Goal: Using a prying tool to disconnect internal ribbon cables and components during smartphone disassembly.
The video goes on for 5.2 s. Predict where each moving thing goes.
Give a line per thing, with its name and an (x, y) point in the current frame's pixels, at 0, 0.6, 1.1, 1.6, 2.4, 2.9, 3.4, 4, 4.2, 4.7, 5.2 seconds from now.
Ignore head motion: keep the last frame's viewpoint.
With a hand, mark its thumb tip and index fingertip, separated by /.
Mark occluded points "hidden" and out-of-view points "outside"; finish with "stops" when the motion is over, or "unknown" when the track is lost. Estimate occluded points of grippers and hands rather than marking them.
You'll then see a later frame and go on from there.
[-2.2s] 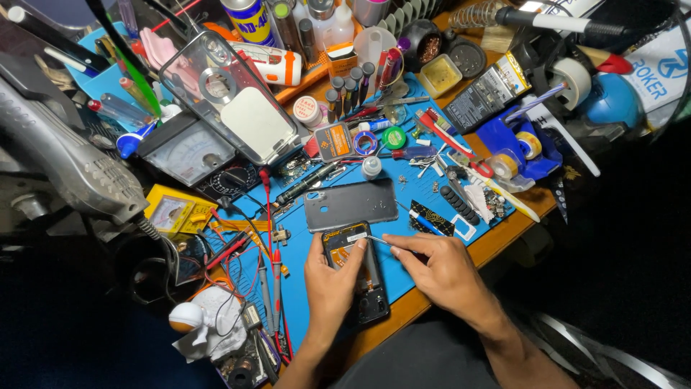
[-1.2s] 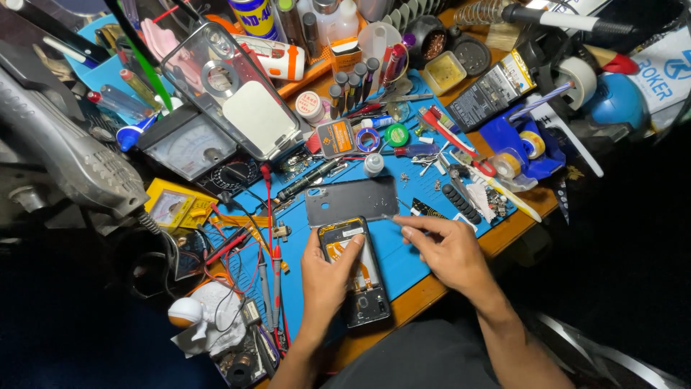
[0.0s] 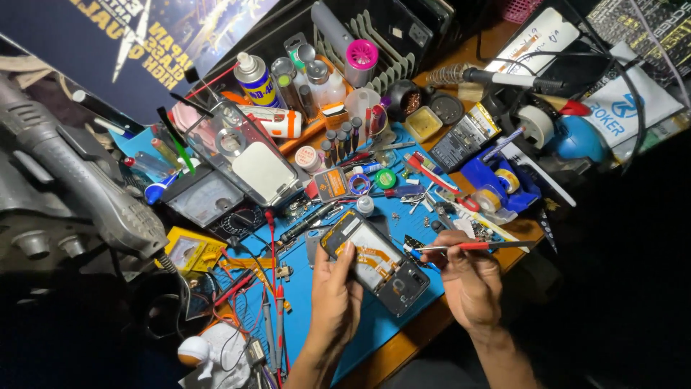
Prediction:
opened black smartphone with orange ribbon cables: (375, 263) (369, 261) (362, 265) (361, 266) (354, 267) (335, 259) (337, 258) (354, 261) (353, 259) (356, 262) (359, 265)
metal tweezers with red grip: (473, 246) (454, 260) (441, 263) (437, 264) (417, 264) (419, 247) (436, 259) (429, 263) (427, 267) (422, 270) (422, 271)
left hand: (354, 248)/(348, 238) (382, 279)/(354, 241) (377, 283)/(346, 243) (375, 282)/(344, 243) (380, 284)/(335, 235) (360, 268)/(311, 239) (368, 274)/(308, 241) (381, 286)/(328, 236) (383, 283)/(329, 233) (381, 286)/(327, 235) (378, 288)/(330, 237)
right hand: (453, 251)/(441, 242) (431, 263)/(434, 254) (420, 266)/(419, 260) (416, 268)/(413, 261) (410, 270)/(406, 263) (395, 246)/(393, 239) (414, 262)/(413, 254) (407, 266)/(408, 258) (402, 270)/(404, 261) (397, 276)/(398, 266) (399, 279)/(401, 269)

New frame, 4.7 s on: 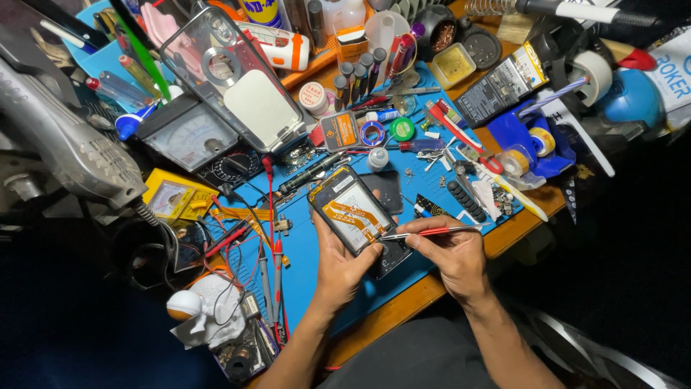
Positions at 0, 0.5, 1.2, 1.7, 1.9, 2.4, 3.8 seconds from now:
opened black smartphone with orange ribbon cables: (360, 221) (363, 225) (366, 227) (371, 232) stops
left hand: (387, 248)/(327, 190) (383, 250)/(330, 193) (382, 253)/(332, 193) (389, 255)/(341, 188) (387, 257)/(341, 189) (389, 258)/(344, 186) (385, 254)/(338, 187)
right hand: (404, 238)/(406, 227) (406, 241)/(409, 230) (407, 244)/(409, 234) (411, 248)/(410, 240) (411, 250)/(410, 241) (411, 253)/(410, 242) (410, 245)/(410, 233)

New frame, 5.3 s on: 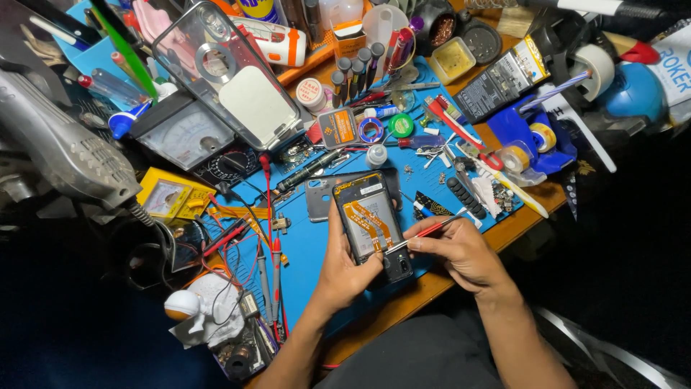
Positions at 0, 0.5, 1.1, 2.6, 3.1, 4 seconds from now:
opened black smartphone with orange ribbon cables: (373, 229) (369, 228) (369, 228) (367, 225) (359, 221) (345, 209)
left hand: (384, 253)/(339, 180) (382, 251)/(336, 181) (383, 250)/(338, 180) (386, 245)/(330, 185) (368, 240)/(320, 185) (311, 274)/(309, 203)
right hand: (409, 246)/(407, 236) (410, 242)/(406, 233) (407, 247)/(408, 233) (408, 241)/(408, 231) (408, 228)/(407, 219) (421, 229)/(414, 217)

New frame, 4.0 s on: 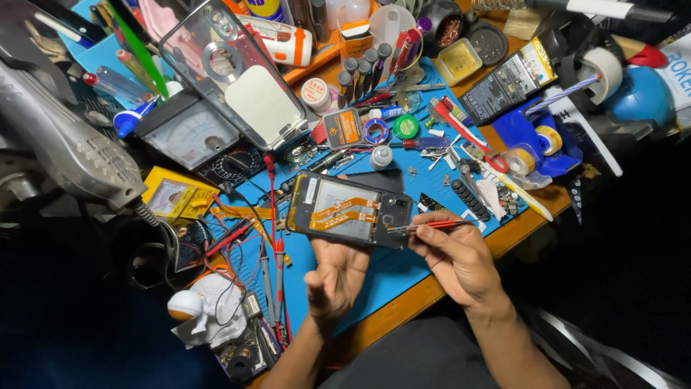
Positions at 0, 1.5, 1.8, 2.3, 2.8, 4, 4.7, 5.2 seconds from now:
opened black smartphone with orange ribbon cables: (350, 211) (367, 255) (366, 255) (368, 259) (372, 258) (371, 256) (364, 254) (365, 256)
metal tweezers with red grip: (436, 226) (446, 250) (447, 246) (448, 235) (449, 233) (440, 227) (446, 211) (441, 219)
left hand: (315, 276)/(313, 204) (406, 234)/(394, 240) (391, 236)/(385, 234) (403, 242)/(389, 239) (408, 245)/(394, 240) (403, 239)/(389, 234) (396, 229)/(387, 236) (398, 230)/(388, 241)
right hand: (425, 231)/(418, 219) (410, 246)/(412, 238) (414, 245)/(411, 235) (420, 242)/(418, 231) (421, 237)/(420, 226) (416, 231)/(416, 225) (413, 210)/(416, 201) (411, 214)/(413, 209)

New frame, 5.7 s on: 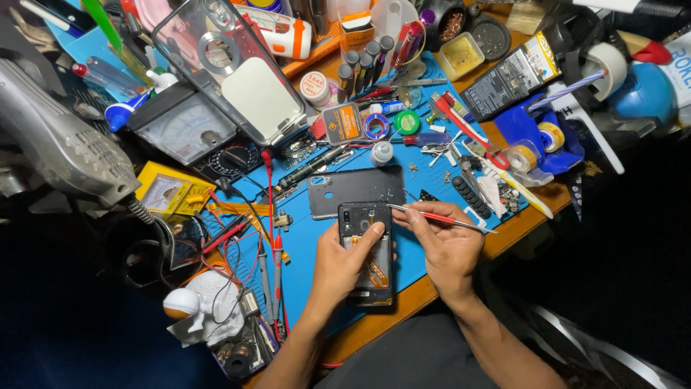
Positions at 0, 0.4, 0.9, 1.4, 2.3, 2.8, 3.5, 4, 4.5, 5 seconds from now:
metal tweezers with red grip: (439, 218) (440, 209) (443, 204) (444, 208) (443, 215) (441, 208) (445, 198) (435, 203) (450, 210) (462, 203)
left hand: (400, 227)/(389, 238) (399, 231)/(387, 240) (396, 231)/(386, 240) (389, 231)/(380, 237) (395, 232)/(383, 237) (398, 241)/(385, 242) (395, 237)/(384, 239) stops
right hand: (410, 211)/(413, 206) (415, 207)/(415, 202) (412, 201)/(415, 195) (412, 203)/(416, 195) (407, 215)/(411, 205) (412, 213)/(415, 204) (412, 198)/(417, 190) (410, 198)/(411, 189) (415, 211)/(415, 202) (442, 205)/(434, 203)

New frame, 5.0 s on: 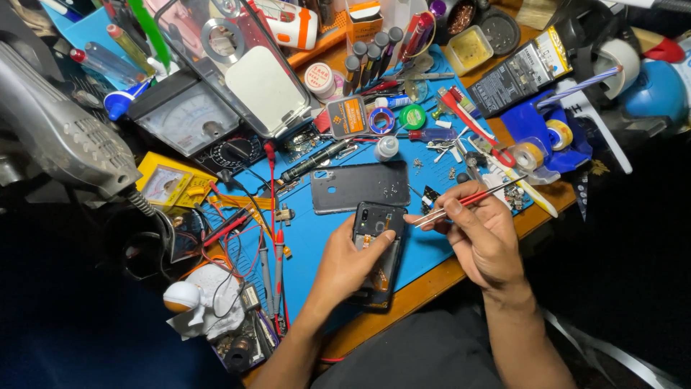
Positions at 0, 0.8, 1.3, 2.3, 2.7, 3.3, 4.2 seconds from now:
metal tweezers with red grip: (469, 201) (465, 211) (497, 214) (444, 219) (443, 225) (449, 225) (427, 254)
left hand: (396, 234)/(386, 231) (336, 216)/(389, 224) (310, 192)/(385, 211) (335, 215)/(385, 212) (349, 226)/(395, 221) (364, 251)/(397, 239) (292, 211)/(375, 212)
right hand: (448, 202)/(439, 200) (442, 209)/(425, 207) (476, 212)/(452, 213) (418, 223)/(414, 196) (419, 234)/(410, 203) (428, 237)/(414, 206) (430, 257)/(405, 239)

